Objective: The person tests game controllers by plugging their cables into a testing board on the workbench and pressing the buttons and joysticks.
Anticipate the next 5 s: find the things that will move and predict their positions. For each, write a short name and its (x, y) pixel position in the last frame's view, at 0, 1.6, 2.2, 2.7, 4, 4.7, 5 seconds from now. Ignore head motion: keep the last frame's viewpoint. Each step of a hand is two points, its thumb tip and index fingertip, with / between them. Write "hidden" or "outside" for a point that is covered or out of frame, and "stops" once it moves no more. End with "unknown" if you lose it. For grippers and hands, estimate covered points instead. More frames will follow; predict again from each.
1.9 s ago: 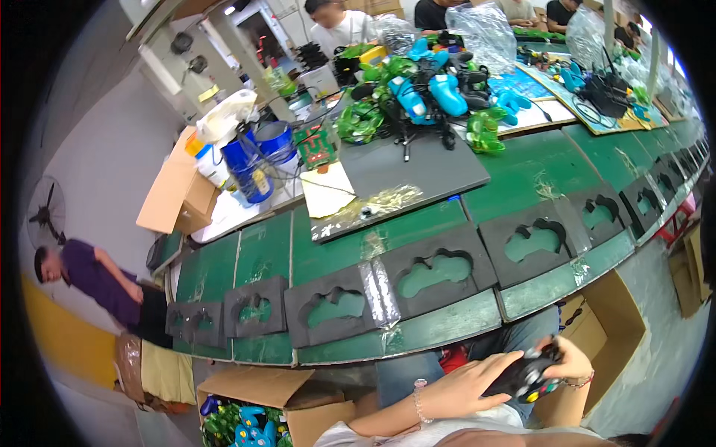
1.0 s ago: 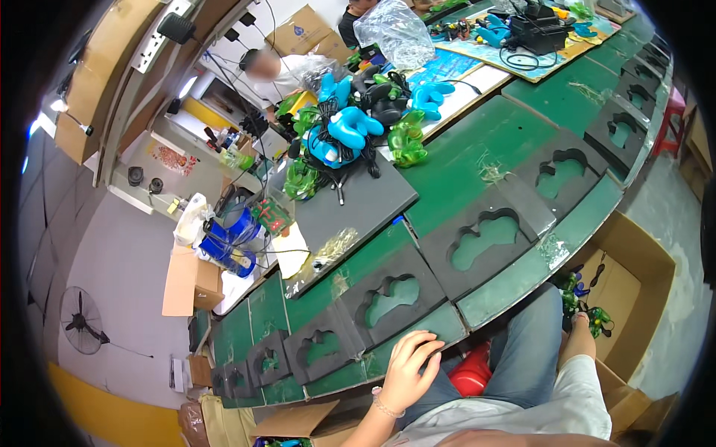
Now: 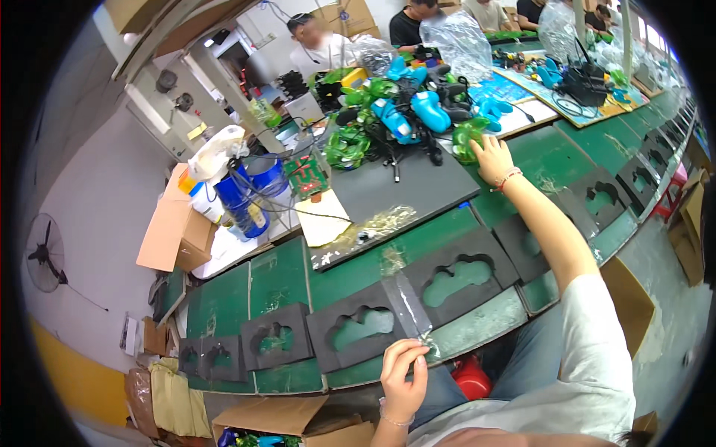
translucent green game controller: (469, 140) (458, 163) stops
blue wired game controller: (430, 111) (428, 87) (430, 89) (416, 95) hidden hidden hidden
left hand: (422, 357)/(426, 351) (398, 360)/(399, 352) unknown
right hand: (481, 170)/(472, 140) (434, 99)/(434, 75) (446, 106)/(423, 92) (435, 109)/(425, 71) (452, 299)/(467, 289) (465, 388)/(450, 364) (534, 247)/(518, 233)

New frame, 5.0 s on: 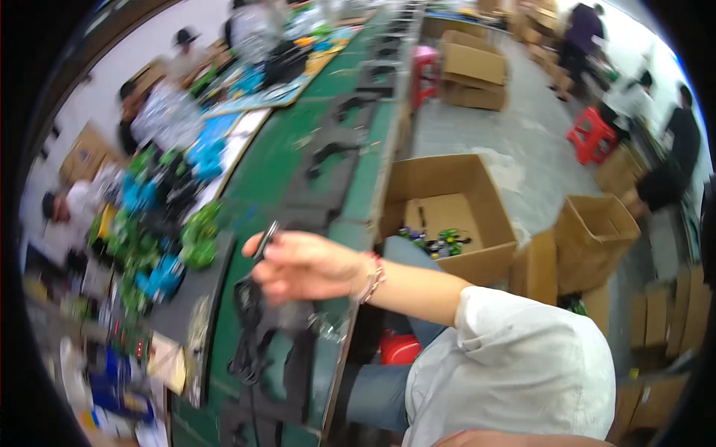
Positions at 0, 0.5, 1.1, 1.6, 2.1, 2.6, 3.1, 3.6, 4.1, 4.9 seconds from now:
blue wired game controller: hidden outside (322, 438) (325, 431) (319, 419) (307, 433) (336, 376) (346, 377) (344, 382) (332, 391)
left hand: outside/(275, 421) outside outside/(293, 443) outside/(296, 435) (311, 420)/(284, 410) (324, 420)/(290, 412) (357, 390)/(305, 402) (352, 391)/(319, 397) (349, 396)/(315, 401) (335, 409)/(297, 409)
right hand: (269, 257)/(251, 259) (216, 348)/(226, 337) (215, 351)/(229, 348) (209, 357)/(224, 346) (211, 366)/(195, 347) (312, 422)/(274, 415) (341, 349)/(320, 339) (359, 362)/(338, 341) (357, 369)/(335, 347) (354, 381)/(325, 349)

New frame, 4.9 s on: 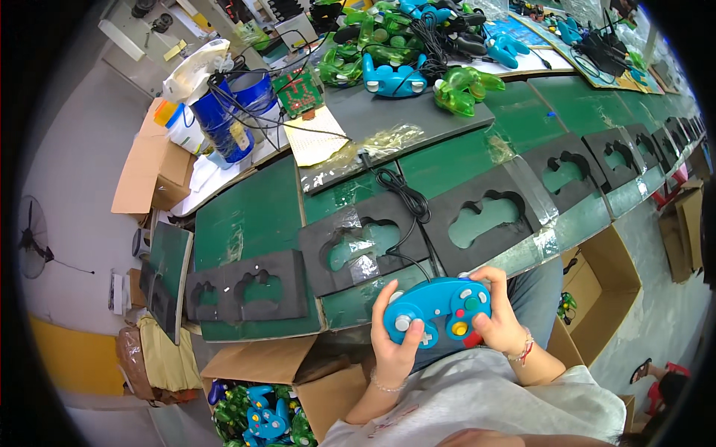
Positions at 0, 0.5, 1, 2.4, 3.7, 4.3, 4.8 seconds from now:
left hand: (418, 322)/(389, 285) (430, 324)/(399, 287) (437, 327)/(405, 291) (444, 337)/(408, 300) (431, 318)/(399, 284) (420, 322)/(390, 288) (413, 318)/(414, 285)
right hand: (466, 324)/(472, 277) (483, 297)/(479, 277) (475, 296)/(477, 270) (456, 322)/(460, 266) (453, 338)/(465, 268) (451, 344)/(452, 275) (458, 354)/(463, 283)

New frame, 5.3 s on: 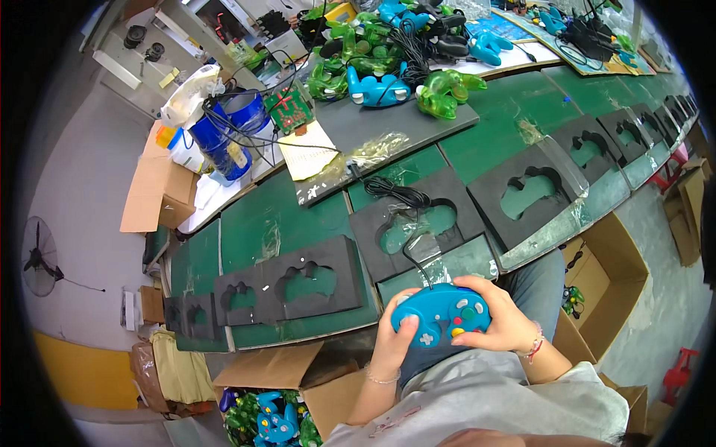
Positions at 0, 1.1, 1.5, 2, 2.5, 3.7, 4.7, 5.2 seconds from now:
blue wired game controller: (440, 312) (444, 295) (474, 277) (462, 285) (511, 349) (559, 301) hidden hidden
left hand: (410, 322)/(412, 295) (403, 314)/(392, 289) (427, 305)/(404, 278) (435, 308)/(408, 278) (518, 346)/(530, 302) (599, 348)/(599, 338) (519, 401)/(518, 409) (410, 415)/(421, 435)
right hand: (455, 344)/(456, 284) (357, 187)/(375, 177) (373, 181)/(384, 181) (382, 198)/(396, 198) (530, 341)/(528, 305) (580, 310)/(578, 309) (626, 251)/(628, 248) (561, 113)/(563, 99)

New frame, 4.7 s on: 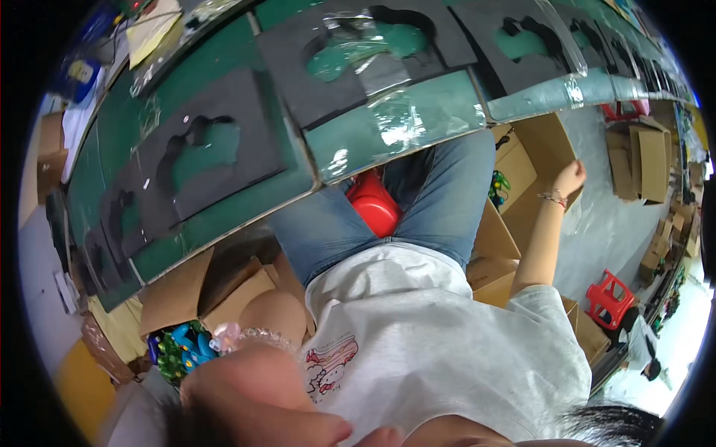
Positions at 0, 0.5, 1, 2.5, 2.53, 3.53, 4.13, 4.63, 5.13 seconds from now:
blue wired game controller: hidden hidden hidden outside outside hidden (386, 395) (144, 400) (215, 308)
left hand: outside outside (200, 445)/outside (252, 283)/(251, 279) (254, 279)/(254, 276) (229, 233)/(191, 206) (395, 422)/outside (214, 359)/(98, 361) (253, 294)/(180, 276)
right hand: (571, 160)/(575, 158) outside outside outside outside unknown

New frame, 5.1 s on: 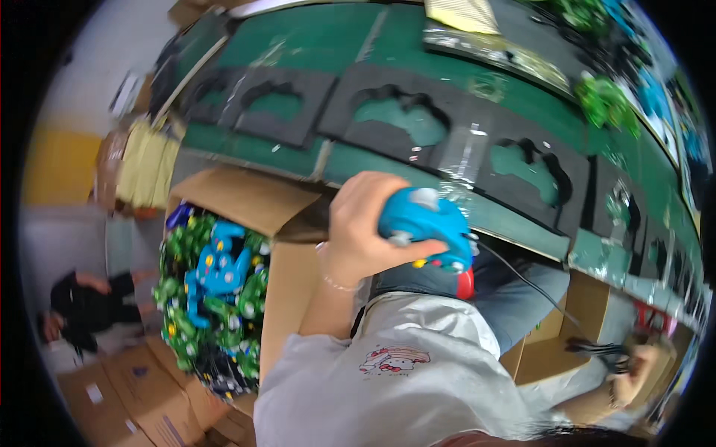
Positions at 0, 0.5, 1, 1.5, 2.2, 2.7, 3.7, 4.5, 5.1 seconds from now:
blue wired game controller: (426, 228) (344, 246) (388, 228) (407, 227) (495, 237) (487, 254) (501, 243) (500, 255) (492, 251)
left hand: (438, 241)/(407, 187) (299, 199)/(329, 175) (345, 192)/(363, 172) (376, 200)/(379, 169) (474, 241)/(461, 192) (467, 250)/(457, 216) (483, 272)/(474, 194) (473, 259)/(464, 201) (469, 259)/(458, 207)
right hand: (603, 362)/(617, 339) (579, 111)/(566, 100) (489, 69)/(506, 87) (485, 63)/(507, 74) (517, 261)/(528, 222) (501, 270)/(518, 247) (529, 252)/(532, 231) (533, 258)/(527, 231) (526, 261)/(519, 220)

